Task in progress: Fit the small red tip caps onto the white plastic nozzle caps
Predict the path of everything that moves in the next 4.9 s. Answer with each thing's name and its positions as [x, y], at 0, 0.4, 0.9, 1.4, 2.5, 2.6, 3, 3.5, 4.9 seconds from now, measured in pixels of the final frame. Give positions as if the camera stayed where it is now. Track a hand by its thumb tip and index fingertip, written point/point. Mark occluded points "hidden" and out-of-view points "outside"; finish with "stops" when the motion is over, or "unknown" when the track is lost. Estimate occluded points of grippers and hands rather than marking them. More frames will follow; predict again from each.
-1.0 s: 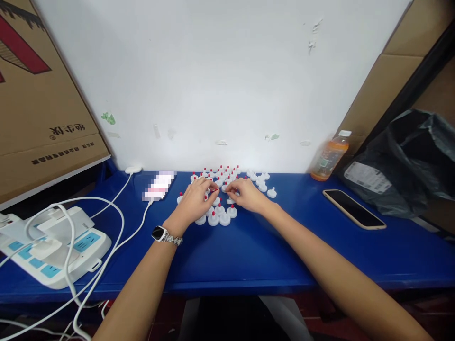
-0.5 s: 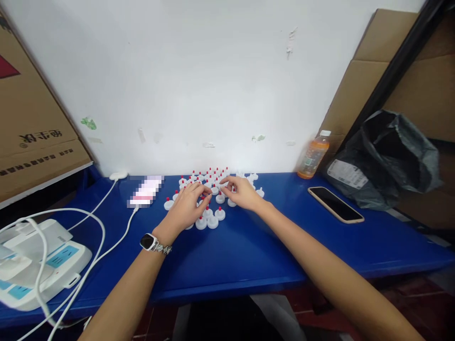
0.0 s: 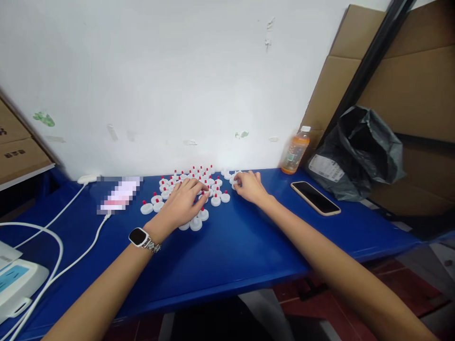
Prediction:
white plastic nozzle cap: [235, 184] [203, 189] [161, 194] [162, 195] [167, 197] [166, 197] [164, 199] [183, 194] hidden
white plastic nozzle cap: [223, 178] [223, 178] [223, 178] [223, 178] [223, 178] [223, 178] [223, 178] [223, 178] [174, 189]
small red tip cap: hidden hidden [190, 195] [190, 193] [184, 186] [184, 186] [186, 186] hidden hidden
left hand: [209, 194]/[208, 194] [211, 195]/[211, 182] [182, 194]/[182, 189] [184, 195]/[185, 190] [193, 201]/[196, 188] [193, 200]/[194, 185] [194, 201]/[192, 178] [185, 192]/[188, 190] [180, 192]/[181, 187]
right hand: [236, 184]/[235, 183] [213, 184]/[212, 184] [190, 201]/[193, 201] [192, 197]/[193, 200] [186, 187]/[200, 190] [185, 186]/[197, 190] [184, 187]/[196, 191] [198, 201]/[196, 204] [188, 185]/[185, 188]

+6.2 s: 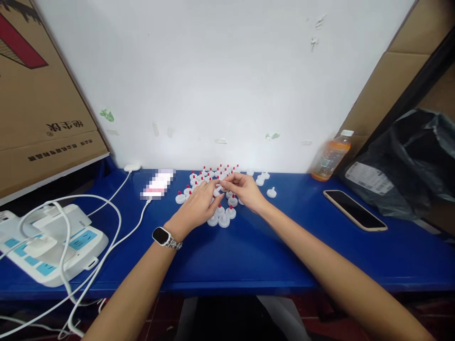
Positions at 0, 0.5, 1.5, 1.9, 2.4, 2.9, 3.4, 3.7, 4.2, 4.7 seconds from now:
white plastic nozzle cap: [250, 172] [250, 172] [250, 165] [239, 169] [204, 185] [207, 185] [219, 185] stops
small red tip cap: hidden hidden hidden hidden [214, 187] [216, 179] [221, 177] [222, 178] [222, 183] [218, 180]
left hand: [223, 196]/[224, 184] [225, 198]/[224, 177] [240, 174]/[241, 175] [232, 176]/[232, 171] [207, 189]/[207, 182] [211, 188]/[212, 183] [222, 192]/[220, 192] [223, 194]/[220, 196] [222, 195]/[220, 197] [223, 193]/[223, 191]
right hand: [220, 183]/[223, 184] [220, 185]/[228, 188] [250, 167]/[250, 163] [243, 166]/[241, 167] [217, 184]/[217, 184] [215, 180]/[217, 183] [221, 174]/[226, 182] [221, 175]/[227, 184] [219, 181]/[229, 186] [217, 180]/[228, 185]

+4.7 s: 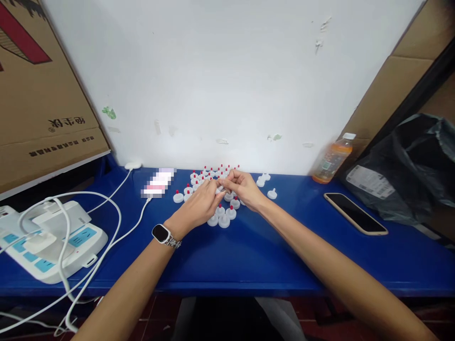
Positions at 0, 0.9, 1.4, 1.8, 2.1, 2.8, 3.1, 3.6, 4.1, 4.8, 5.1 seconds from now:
white plastic nozzle cap: [272, 194] [272, 194] [272, 194] [273, 193] [273, 192] [240, 187] [208, 189] [210, 189] [216, 193] [217, 183] hidden
left hand: [224, 194]/[224, 191] [221, 189]/[219, 189] [225, 200]/[220, 200] [227, 194]/[223, 188] [249, 190]/[245, 192] [242, 193]/[239, 192] [214, 194]/[212, 189] [215, 194]/[212, 191] [219, 199]/[219, 194] [210, 190]/[211, 183] [215, 191]/[218, 189]
right hand: [218, 180]/[229, 185] [233, 185]/[232, 190] [233, 186]/[233, 191] [244, 181]/[244, 186] [274, 187]/[274, 183] [247, 187]/[247, 190] [223, 187]/[221, 188] [217, 182]/[219, 184] [217, 185]/[224, 188] [222, 186]/[222, 188] [229, 184]/[226, 181]

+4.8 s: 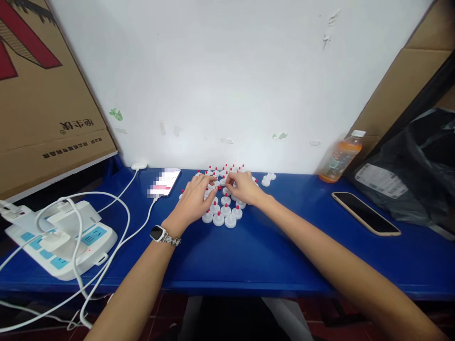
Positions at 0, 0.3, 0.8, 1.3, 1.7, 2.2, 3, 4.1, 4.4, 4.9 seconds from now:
white plastic nozzle cap: [266, 182] [266, 182] [265, 181] [234, 179] [211, 183] [213, 184] [213, 186] [227, 189] [228, 189] [210, 176]
small red tip cap: hidden hidden hidden hidden hidden hidden [223, 188] [229, 182] [229, 181] [213, 173]
left hand: [216, 190]/[217, 182] [222, 191]/[224, 188] [261, 182]/[260, 184] [237, 185]/[236, 181] [216, 186]/[212, 188] [218, 187]/[213, 190] [218, 188]/[214, 193] [232, 195]/[232, 185] [233, 195]/[233, 175] [212, 180]/[214, 174]
right hand: [228, 185]/[227, 187] [235, 183]/[232, 181] [266, 180]/[265, 179] [242, 174]/[240, 174] [218, 187]/[221, 186] [217, 189]/[220, 186] [223, 194]/[224, 191] [229, 182]/[235, 186] [229, 182]/[235, 185] [218, 182]/[217, 183]

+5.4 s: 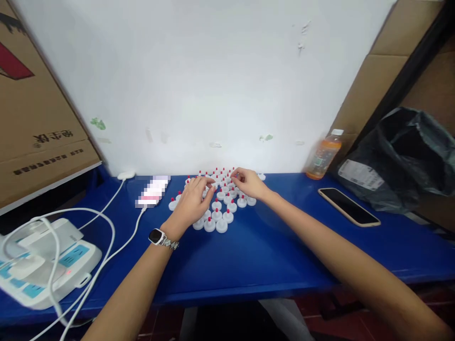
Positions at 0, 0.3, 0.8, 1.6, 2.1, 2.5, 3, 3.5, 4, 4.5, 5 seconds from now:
white plastic nozzle cap: [259, 178] [261, 178] [244, 181] [201, 192] [202, 191] [211, 191] [215, 193] [213, 189] [216, 191] hidden hidden
white plastic nozzle cap: [262, 176] [262, 176] [262, 176] [262, 176] [262, 176] [262, 176] [262, 176] [262, 176] [262, 176] [264, 175] [239, 181]
small red tip cap: hidden hidden hidden hidden [211, 192] [220, 184] [215, 187] [217, 182] [219, 186] hidden hidden
left hand: [215, 188]/[217, 186] [253, 187]/[252, 190] [246, 189]/[244, 177] [207, 195]/[206, 195] [208, 193]/[208, 193] [213, 196]/[213, 186] [220, 201]/[218, 178] [219, 199]/[210, 171] [212, 190]/[212, 178] [254, 181]/[254, 181] [244, 187]/[242, 175]
right hand: [234, 180]/[231, 180] [259, 180]/[259, 171] [247, 178]/[247, 180] [210, 202]/[213, 200] [210, 193]/[214, 196] [219, 183]/[221, 187] [214, 189]/[222, 190] [216, 183]/[225, 185] [220, 191]/[220, 191] [262, 176]/[264, 168] [242, 177]/[240, 179]

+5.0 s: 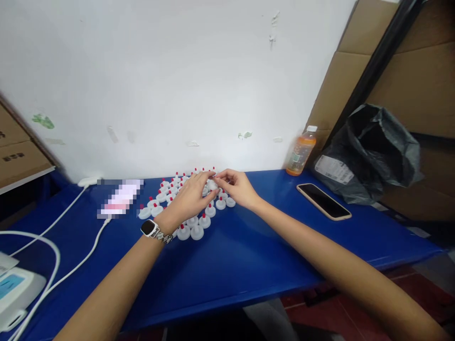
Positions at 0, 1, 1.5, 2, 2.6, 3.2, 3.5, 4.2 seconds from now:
white plastic nozzle cap: [212, 184] [172, 196] [180, 198] [185, 201] [190, 203] [186, 205] [188, 204] [196, 195]
small red tip cap: hidden [187, 188] [188, 183] [186, 191] [188, 195] [182, 197] [185, 196] [197, 189]
left hand: [218, 190]/[217, 176] [179, 199]/[180, 197] [187, 202]/[189, 193] [193, 207]/[194, 203] [197, 211]/[193, 212] [194, 209]/[195, 200] [198, 210]/[191, 182] [189, 196]/[194, 193]
right hand: [216, 179]/[215, 181] [189, 194]/[190, 194] [187, 183]/[189, 183] [184, 192]/[198, 193] [189, 196]/[203, 197] [181, 197]/[200, 198] [184, 194]/[201, 194] [204, 183]/[203, 190]

